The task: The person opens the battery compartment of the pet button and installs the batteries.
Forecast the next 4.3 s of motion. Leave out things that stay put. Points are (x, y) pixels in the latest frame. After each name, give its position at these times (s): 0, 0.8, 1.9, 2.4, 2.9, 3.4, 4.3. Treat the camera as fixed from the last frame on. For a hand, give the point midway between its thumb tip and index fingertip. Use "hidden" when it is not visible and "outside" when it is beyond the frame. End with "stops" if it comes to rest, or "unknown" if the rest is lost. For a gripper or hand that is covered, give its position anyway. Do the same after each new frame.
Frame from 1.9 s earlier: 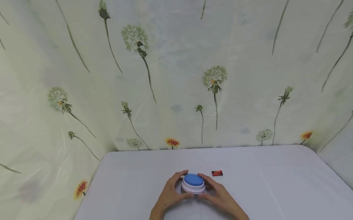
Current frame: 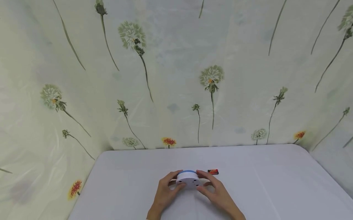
round blue and white pet button: (188, 179) (188, 182) (191, 182) (190, 184) stops
left hand: (190, 175) (192, 177) (195, 180) stops
right hand: (203, 176) (203, 177) (204, 176) (204, 177) (204, 179) (202, 180) (199, 186)

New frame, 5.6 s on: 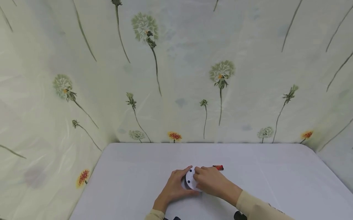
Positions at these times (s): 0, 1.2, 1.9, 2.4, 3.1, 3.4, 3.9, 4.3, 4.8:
right hand: (203, 179) (205, 181) (204, 182) (203, 183) (203, 181) (203, 183) (204, 184) (205, 183) (206, 186)

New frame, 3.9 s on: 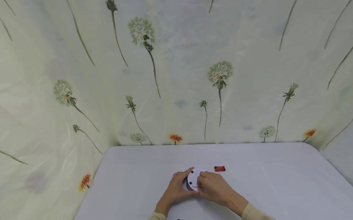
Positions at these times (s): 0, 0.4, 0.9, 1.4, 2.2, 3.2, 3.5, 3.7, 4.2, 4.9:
white battery compartment cover: (197, 185) (197, 184) (199, 186) (202, 189) (207, 192) (220, 196) (221, 198) (222, 201) (222, 205) (222, 206)
right hand: (206, 185) (206, 185) (208, 188) (211, 191) (215, 194) (229, 198) (230, 199) (231, 202) (231, 206) (230, 208)

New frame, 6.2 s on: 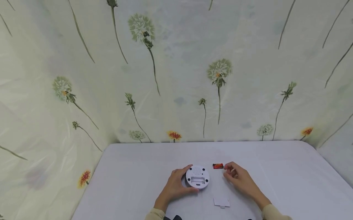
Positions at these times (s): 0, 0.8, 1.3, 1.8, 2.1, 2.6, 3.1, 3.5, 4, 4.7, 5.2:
red and black battery: (218, 167) (218, 167) (219, 170) (220, 170) (223, 168) (224, 167) (215, 169) (208, 174) (205, 177) (204, 177) (202, 179)
right hand: (228, 169) (226, 167) (226, 169) (229, 169) (231, 168) (232, 166) (222, 169) (216, 172) (213, 174) (211, 175) (209, 176)

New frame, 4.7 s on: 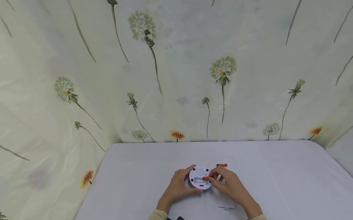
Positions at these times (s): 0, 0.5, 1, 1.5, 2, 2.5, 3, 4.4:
red and black battery: (207, 178) (206, 180) (205, 180) (203, 180) stops

